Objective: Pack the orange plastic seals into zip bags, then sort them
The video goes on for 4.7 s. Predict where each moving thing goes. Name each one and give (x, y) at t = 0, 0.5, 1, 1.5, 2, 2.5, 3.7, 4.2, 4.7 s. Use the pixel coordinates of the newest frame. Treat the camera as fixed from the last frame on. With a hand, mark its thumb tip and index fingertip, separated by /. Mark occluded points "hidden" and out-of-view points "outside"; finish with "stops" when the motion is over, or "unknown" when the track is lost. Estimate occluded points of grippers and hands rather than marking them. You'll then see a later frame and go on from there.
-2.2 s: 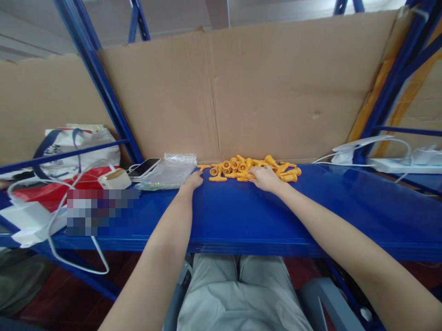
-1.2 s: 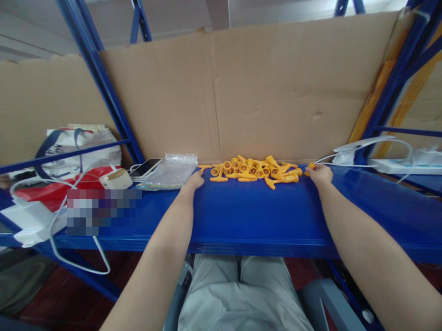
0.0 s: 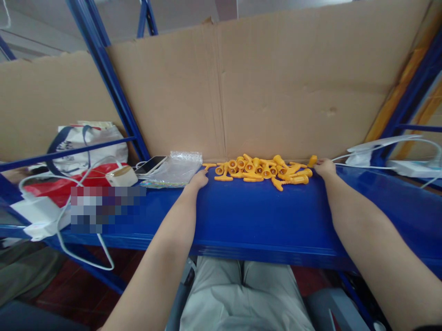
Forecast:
orange plastic cap: hidden hidden hidden (292, 164) (270, 159) (269, 160) (252, 152) (247, 160) (241, 159)
orange T-handle corkscrew: hidden hidden hidden (296, 147) (252, 136) (247, 145) (227, 151) (226, 154) (229, 163)
left hand: (204, 177)/(209, 171) (204, 177)/(209, 171) (206, 166)/(211, 160) (212, 160)/(220, 152) (240, 159)/(252, 145) (246, 158)/(251, 147) (231, 158)/(230, 156) (227, 161)/(229, 159) (234, 168)/(233, 169)
right hand: (314, 166)/(313, 163) (299, 165)/(301, 166) (298, 162)/(301, 164) (296, 146)/(296, 145) (252, 130)/(248, 129) (243, 143)/(242, 144) (248, 154)/(246, 151) (246, 164)/(244, 163) (246, 156)/(243, 159)

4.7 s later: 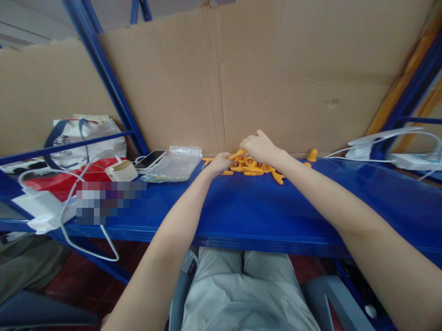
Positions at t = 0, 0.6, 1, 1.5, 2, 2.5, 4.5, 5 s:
orange plastic cap: (241, 153) hidden hidden hidden hidden hidden (322, 155) (311, 154)
orange T-handle corkscrew: (229, 157) (231, 155) (231, 154) (232, 153) hidden hidden (217, 159) (213, 155)
left hand: (234, 163)/(233, 163) (239, 173)/(234, 168) (241, 173)/(237, 168) (235, 162)/(237, 159) (248, 166)/(244, 164) (243, 170)/(238, 166) (218, 161)/(219, 163) (216, 163)/(218, 159)
right hand: (246, 150)/(243, 152) (250, 157)/(247, 157) (252, 157)/(249, 157) (250, 162)/(250, 158) (260, 151)/(251, 151) (252, 163)/(249, 159) (320, 161)/(329, 159) (307, 159)/(310, 157)

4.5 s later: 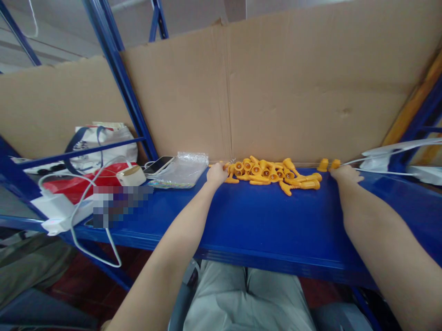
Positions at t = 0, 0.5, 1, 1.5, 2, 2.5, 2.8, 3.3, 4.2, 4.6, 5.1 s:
orange plastic cap: (335, 165) (322, 164) stops
orange plastic cap: hidden hidden hidden hidden hidden hidden hidden hidden hidden (292, 174) (265, 166)
orange T-handle corkscrew: (224, 166) (220, 162) (205, 156) (215, 165) (217, 166) (214, 167) stops
orange T-handle corkscrew: hidden hidden hidden hidden hidden hidden hidden hidden hidden (312, 166) (276, 164)
left hand: (225, 168)/(225, 170) (222, 170)/(225, 166) (213, 168)/(213, 159) (212, 171)/(214, 164) (213, 172)/(217, 171) (212, 175)/(214, 172) (212, 176)/(213, 174) (211, 176)/(211, 173) (210, 175)/(212, 173) (219, 161)/(223, 155) (267, 171)/(265, 169)
right hand: (332, 171)/(342, 170) (317, 168)/(321, 167) (316, 169)/(324, 168) (317, 173)/(319, 172) (317, 174)/(317, 172) (318, 174)/(318, 172) (321, 173)/(319, 174) (306, 170)/(308, 176) (308, 170)/(313, 177) (314, 153)/(314, 162) (278, 148)/(282, 160)

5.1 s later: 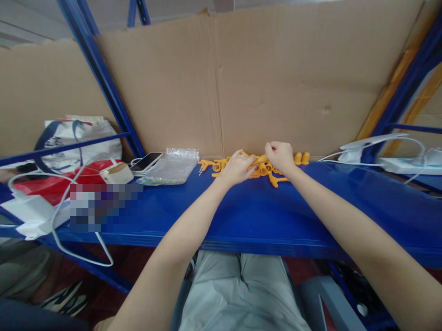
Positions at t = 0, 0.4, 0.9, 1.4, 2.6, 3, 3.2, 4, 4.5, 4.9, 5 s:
orange plastic cap: (254, 161) hidden hidden hidden (312, 157) (316, 163) (317, 161) (316, 159) stops
orange T-handle corkscrew: (264, 158) hidden hidden hidden (229, 162) (230, 163) (230, 163) (229, 162) (225, 157) (209, 153) (207, 156)
left hand: (256, 165)/(254, 164) (241, 163)/(246, 163) (246, 163)/(245, 165) (245, 165)/(246, 166) (232, 162)/(234, 163) (233, 162)/(235, 165) (234, 162)/(235, 165) (232, 161)/(233, 164) (226, 157)/(228, 156) (209, 155)/(212, 153) (207, 157)/(210, 154)
right hand: (266, 143)/(269, 154) (252, 164)/(250, 161) (252, 165)/(250, 159) (252, 165)/(247, 158) (307, 156)/(308, 155) (316, 165)/(317, 163) (311, 165)/(311, 165) (306, 164)/(309, 162) stops

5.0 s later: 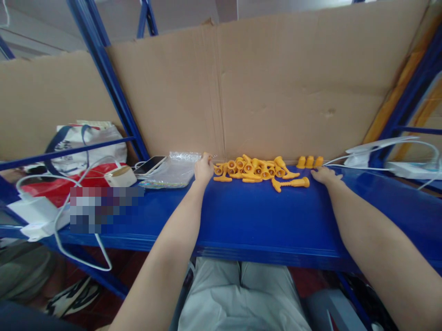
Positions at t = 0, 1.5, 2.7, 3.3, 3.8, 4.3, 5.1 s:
orange plastic cap: (218, 170) (218, 170) (211, 164) (233, 153) (256, 160) (253, 159) hidden
orange T-handle corkscrew: (209, 159) hidden hidden hidden (212, 169) stops
orange T-handle corkscrew: hidden hidden (220, 162) (238, 139) (247, 146) (238, 148) (240, 160)
left hand: (209, 161)/(212, 157) (214, 171)/(216, 171) (210, 164)/(209, 162) (227, 153)/(229, 148) (255, 166)/(259, 158) (245, 163)/(253, 157) (244, 170)/(247, 170)

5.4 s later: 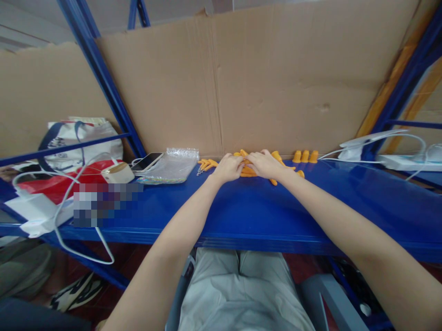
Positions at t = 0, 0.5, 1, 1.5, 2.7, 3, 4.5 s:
orange T-handle corkscrew: (237, 154) (237, 155) (237, 155) (237, 155) (238, 155) (238, 162) (228, 158)
left hand: (241, 165)/(243, 167) (242, 167)/(243, 167) (242, 166)/(243, 166) (242, 166)/(243, 167) (242, 164)/(243, 166) (244, 163)/(243, 165) (234, 158)/(232, 161)

